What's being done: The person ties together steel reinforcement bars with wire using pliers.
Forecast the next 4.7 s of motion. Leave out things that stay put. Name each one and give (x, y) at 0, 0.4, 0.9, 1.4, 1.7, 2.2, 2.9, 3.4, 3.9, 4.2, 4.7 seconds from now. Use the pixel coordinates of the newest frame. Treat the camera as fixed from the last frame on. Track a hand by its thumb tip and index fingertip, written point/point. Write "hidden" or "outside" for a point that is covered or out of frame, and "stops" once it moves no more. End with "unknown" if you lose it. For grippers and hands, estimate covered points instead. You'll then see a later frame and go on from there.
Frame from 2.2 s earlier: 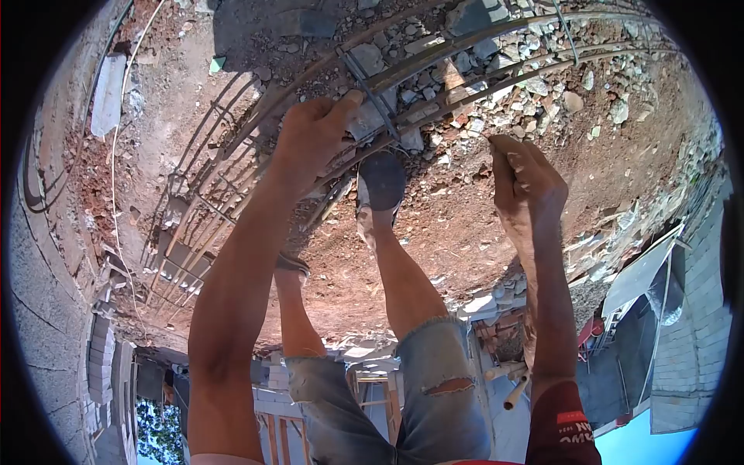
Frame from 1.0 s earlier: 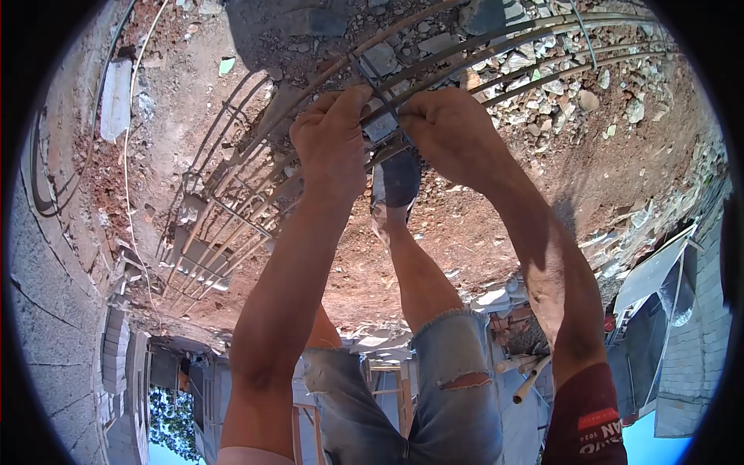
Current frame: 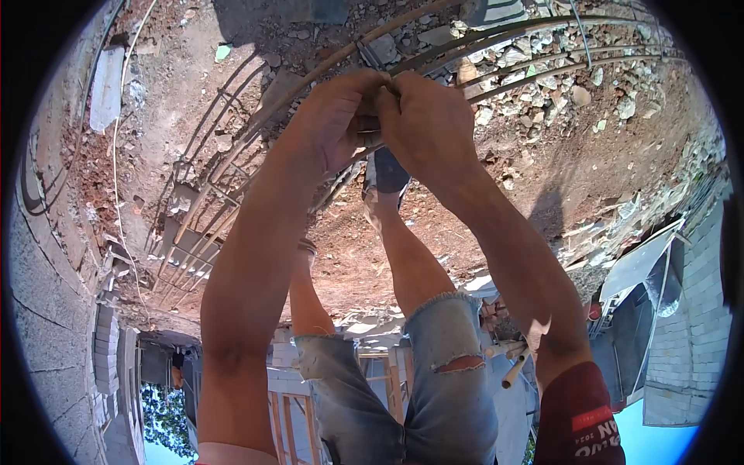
thin tie wire: (385, 86) (382, 106) (380, 105) (387, 104) (392, 105) (407, 107) (412, 74) (390, 61) (437, 66) (406, 101) (386, 98)
left hand: (386, 76)/(393, 89) (396, 93)/(389, 98) (391, 97)/(373, 97) (376, 106)/(367, 115) (374, 108)/(370, 103) (390, 96)/(388, 106) (384, 84)/(387, 86) (388, 80)/(385, 74) (387, 83)/(388, 80) (391, 83)/(390, 96) (392, 77)/(388, 93)
right hand: (386, 98)/(398, 106) (385, 111)/(379, 116) (380, 108)/(369, 108) (399, 111)/(397, 126) (390, 107)/(386, 125) (424, 120)/(437, 129) (429, 79)/(442, 82) (414, 52)/(427, 53) (454, 61)/(452, 57) (399, 119)/(410, 103) (394, 117)/(396, 105)

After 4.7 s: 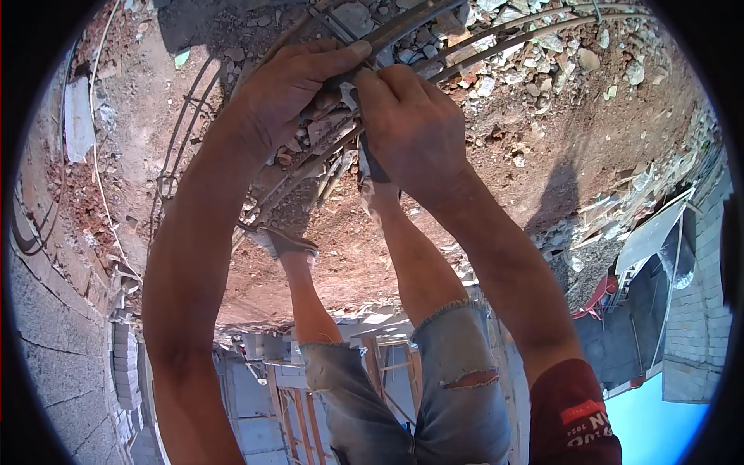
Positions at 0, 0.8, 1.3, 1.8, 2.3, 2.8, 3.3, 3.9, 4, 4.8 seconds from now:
long-handled steel pliers: (329, 180) (329, 180) (329, 180) (333, 168) (340, 184) (432, 174) (436, 100) (484, 74) (490, 82) (446, 63)
thin tie wire: (358, 72) (357, 71) (500, 58) (303, 202) (314, 188) hidden hidden hidden hidden hidden
left hand: (362, 46)/(362, 67) (353, 96)/(346, 83) (361, 53)/(344, 42) (303, 209)/(301, 206) (323, 193)/(316, 187) (375, 158)/(418, 165) (376, 94)/(416, 74) (385, 47)/(443, 38) (377, 52)/(436, 43) (368, 59)/(430, 34)
right hand: (372, 95)/(372, 79) (368, 53)/(371, 45) (521, 63)/(500, 70) (316, 184)/(338, 180) (322, 201)/(321, 201) (497, 227)/(491, 210) (516, 82)/(520, 98) (498, 74)/(555, 147) (490, 34)/(510, 154) (456, 98)/(496, 140)

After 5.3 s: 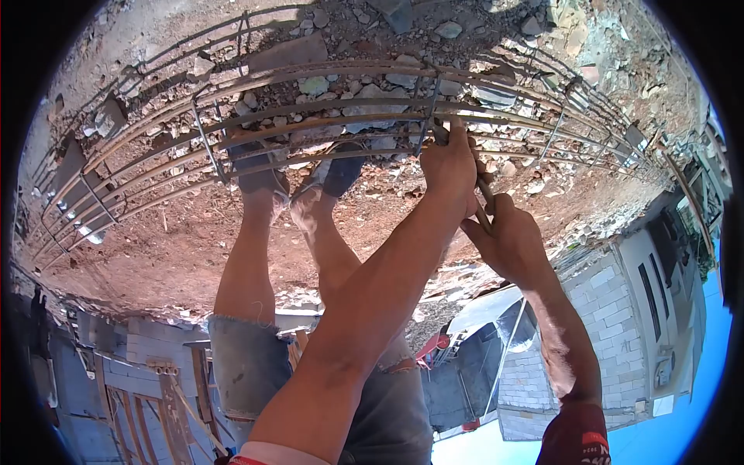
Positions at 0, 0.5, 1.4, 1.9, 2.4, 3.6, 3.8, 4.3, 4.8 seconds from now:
long-handled steel pliers: (472, 174) (458, 176) (488, 174) (459, 189) (475, 194) (439, 214) (435, 206) (433, 202) (422, 193)
left hand: (456, 120)/(469, 143) (445, 131)/(454, 156) (460, 119)/(476, 151) (472, 140)/(461, 167) (468, 136)/(469, 158) (292, 225)/(276, 222) (289, 273)/(273, 274) (199, 202)/(174, 215) (237, 250)/(235, 244)
right hand: (484, 212)/(496, 217) (449, 210)/(454, 224) (495, 217)/(508, 220) (457, 231)/(463, 236) (471, 224)/(481, 228) (423, 225)/(412, 223) (423, 214)/(410, 212) (421, 215)/(411, 211) (376, 211)/(386, 195)

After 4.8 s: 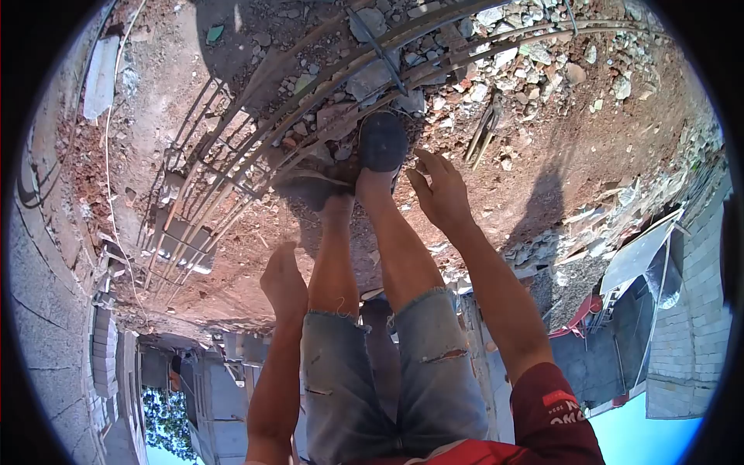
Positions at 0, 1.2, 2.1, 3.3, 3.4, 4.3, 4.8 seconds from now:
left hand: (286, 250)/(290, 245) (381, 260)/(371, 246) (437, 373)/(429, 351) unknown
right hand: (416, 172)/(423, 151) (538, 156)/(536, 165) (665, 324)/(669, 303) outside outside outside outside

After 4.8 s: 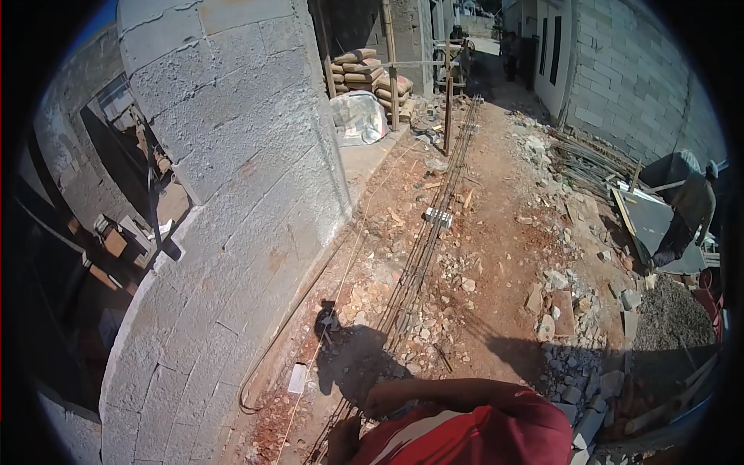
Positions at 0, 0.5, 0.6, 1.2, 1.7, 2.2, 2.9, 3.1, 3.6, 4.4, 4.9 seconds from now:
thin tie wire: hidden hidden hidden hidden hidden hidden (277, 379) (276, 394) (285, 418) (337, 398) (365, 385)
left hand: (362, 426)/(360, 419) (356, 411)/(357, 404) (345, 407)/(346, 400) (348, 402)/(350, 399) (352, 414)/(360, 417) (353, 407)/(355, 404) (199, 411)/(203, 403) (212, 430)/(218, 429) (219, 446)/(224, 445) (247, 461)/(248, 457) (363, 402)/(349, 393)
right hand: (371, 417)/(375, 413) (364, 396)/(366, 396) (368, 384)/(370, 384) (362, 388)/(362, 382) (366, 403)/(359, 398) (361, 402)/(369, 397) (334, 380)/(331, 366) (324, 375)/(339, 358) (342, 398)/(357, 387) (392, 417)/(393, 412) (387, 377)/(377, 377)

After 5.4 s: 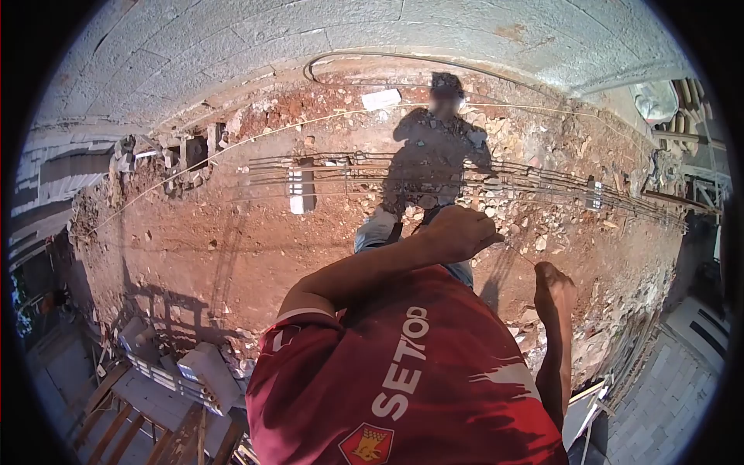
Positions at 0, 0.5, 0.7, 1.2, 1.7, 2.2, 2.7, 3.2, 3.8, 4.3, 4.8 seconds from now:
thin tie wire: (521, 252) (518, 262) (539, 254) (518, 259) (475, 256) (448, 213) (410, 193) (410, 222) (429, 219) (420, 221) (410, 220)
left hand: (499, 243)/(482, 236) (502, 214)/(493, 203) (493, 211)/(487, 201) (483, 199)/(478, 191) (470, 258)/(461, 255) (384, 185)/(382, 180) (397, 177)/(396, 177) (399, 176)/(397, 178) (396, 179)/(391, 180) (398, 176)/(393, 180) (390, 181)/(393, 185)
right hand: (546, 273)/(545, 270) (534, 317)/(531, 317) (573, 308)/(565, 310) (543, 343)/(538, 345) (480, 263)/(479, 250) (449, 213)/(446, 213) (412, 191)/(411, 194) (403, 187)/(400, 190) (416, 187)/(412, 191) (409, 187)/(406, 191) (404, 184)/(400, 187)

